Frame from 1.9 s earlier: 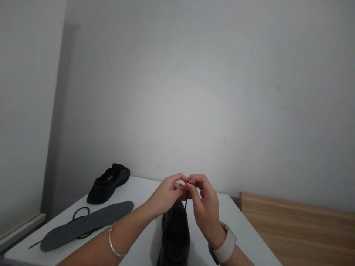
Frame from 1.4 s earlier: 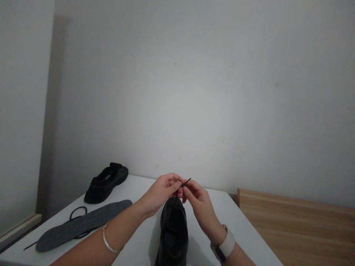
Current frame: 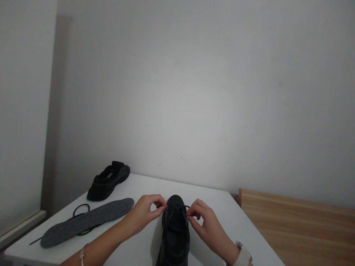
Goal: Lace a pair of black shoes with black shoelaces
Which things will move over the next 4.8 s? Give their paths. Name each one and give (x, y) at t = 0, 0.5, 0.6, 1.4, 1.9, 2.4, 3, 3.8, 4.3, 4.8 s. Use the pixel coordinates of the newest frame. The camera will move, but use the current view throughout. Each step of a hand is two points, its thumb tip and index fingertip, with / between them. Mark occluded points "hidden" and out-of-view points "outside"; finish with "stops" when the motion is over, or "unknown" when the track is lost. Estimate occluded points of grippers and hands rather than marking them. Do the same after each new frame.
black shoelace: (177, 211) (177, 210) (177, 209) (180, 206) (179, 204) (177, 200) (180, 208) (179, 209) (184, 210) (184, 209)
left hand: (164, 208)/(167, 209) (164, 213)/(168, 214) (167, 213)/(169, 214) (172, 209)/(177, 212) (183, 192)/(185, 191) (180, 200)/(182, 206) (181, 212)/(185, 215) (171, 213)/(169, 216) (183, 206)/(180, 205) (186, 213)/(187, 216)
right hand: (190, 217)/(188, 220) (190, 215)/(186, 217) (189, 215)/(185, 217) (184, 209)/(177, 212) (178, 195)/(179, 197) (185, 194)/(187, 194) (186, 189)/(180, 197) (189, 208)/(189, 211) (191, 210)/(190, 211) (186, 207)/(185, 209)

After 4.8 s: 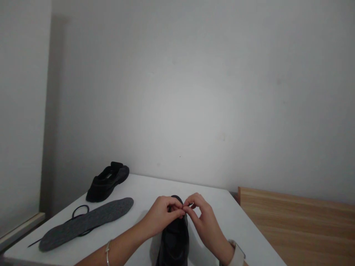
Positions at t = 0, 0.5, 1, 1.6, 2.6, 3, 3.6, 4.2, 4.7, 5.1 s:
black shoe: (175, 234) (175, 234) (175, 234) (175, 234) (175, 234) (175, 234) (175, 234) (175, 234) (173, 229) (202, 223)
black shoelace: (183, 208) (182, 205) (182, 203) (179, 211) (177, 219) (176, 217) (175, 215) (175, 216) (175, 215) (202, 202)
left hand: (185, 212)/(186, 215) (183, 208)/(182, 211) (180, 206)/(181, 205) (176, 213)/(180, 212) (175, 224)/(175, 221) (170, 220)/(175, 220) (168, 216)/(172, 218) (164, 219)/(169, 220) (159, 210)/(157, 215) (113, 188)/(115, 179)
right hand: (185, 206)/(184, 208) (182, 208)/(183, 210) (182, 212)/(180, 213) (181, 213)/(180, 213) (181, 219)/(177, 220) (182, 219)/(177, 222) (182, 218)/(175, 219) (183, 218)/(177, 221) (171, 259)/(170, 245) (213, 224)/(214, 230)

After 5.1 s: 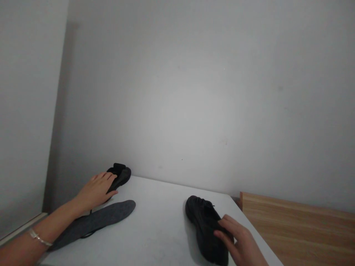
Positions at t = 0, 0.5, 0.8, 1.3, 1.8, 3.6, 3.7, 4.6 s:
black shoe: (206, 228) (235, 210) (234, 209) (238, 210) stops
black shoelace: (205, 206) (236, 197) stops
black shoe: (114, 180) (132, 195) (147, 207) (171, 226) (183, 233) (184, 245) (184, 245) (183, 238)
gray insole: (90, 224) (90, 224) (90, 224) (90, 224) (90, 224) outside outside (208, 221)
right hand: (217, 229)/(218, 236) (244, 215)/(242, 213) (243, 213)/(243, 204) (202, 221)/(195, 212) (204, 230)/(196, 227) unknown

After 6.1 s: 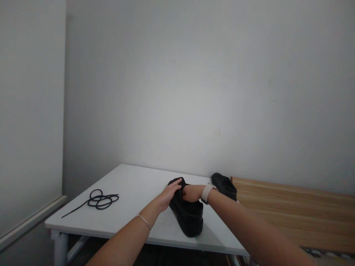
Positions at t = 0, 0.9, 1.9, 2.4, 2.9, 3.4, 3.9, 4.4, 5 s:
black shoe: (186, 209) (184, 206) (177, 197) (178, 194) (177, 194) (177, 197) stops
black shoelace: (100, 199) (100, 199) (100, 199) (100, 199) (104, 199) (135, 184) (143, 204) (150, 193) (163, 188)
left hand: (181, 188)/(183, 179) (178, 189)/(185, 180) (178, 177)/(181, 181) (161, 177)/(163, 177) (96, 199)/(94, 201) (140, 171)/(137, 175) (149, 163)/(146, 170) (167, 161)/(163, 167) (144, 150)/(147, 147)
right hand: (182, 198)/(182, 199) (188, 207)/(185, 206) (187, 195)/(183, 184) (186, 194)/(182, 185) (184, 196)/(179, 188) (169, 182)/(164, 175) (166, 166)/(164, 173) (163, 164)/(160, 163) (208, 152)/(208, 152)

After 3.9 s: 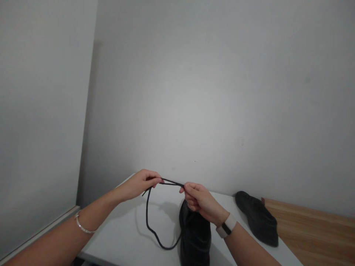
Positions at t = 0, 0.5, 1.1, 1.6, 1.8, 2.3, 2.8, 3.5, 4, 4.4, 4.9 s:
black shoelace: (157, 237) (165, 221) (180, 211) (195, 180) (194, 186) (182, 204) (188, 201) (189, 201) (191, 201) stops
left hand: (164, 180)/(161, 188) (185, 178)/(180, 186) (158, 162)/(161, 158) (147, 164)/(149, 161) (137, 167)/(137, 164) (166, 175)/(166, 175) (186, 205)/(185, 205) (187, 203)/(186, 204) (186, 203)/(187, 205) (186, 204)/(187, 202) (187, 205)/(190, 202)
right hand: (184, 186)/(181, 193) (181, 183)/(177, 179) (233, 167)/(233, 167) (255, 179)/(253, 179) (266, 184)/(263, 183) (223, 191)/(222, 191) (206, 206)/(209, 210) (207, 205)/(209, 211) (205, 207)/(206, 211) (204, 206)/(204, 210) (205, 203)/(201, 210)

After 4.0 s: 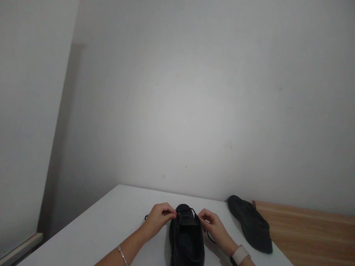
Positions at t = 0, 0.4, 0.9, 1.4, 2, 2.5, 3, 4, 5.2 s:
black shoelace: (182, 212) (183, 211) (185, 211) (182, 212) (178, 211) (194, 196) (200, 187) (195, 177) (185, 214)
left hand: (176, 215)/(177, 217) (176, 216)/(178, 214) (178, 217)/(181, 213) (177, 217)/(180, 213) (176, 218)/(178, 214) (169, 222)/(165, 224) unknown
right hand: (197, 218)/(199, 223) (196, 217)/(196, 221) (196, 213)/(193, 221) (190, 212)/(186, 213) (183, 214)/(178, 217) (200, 179)/(201, 183) (213, 160)/(214, 162) (208, 147)/(205, 148) (257, 180)/(262, 187)

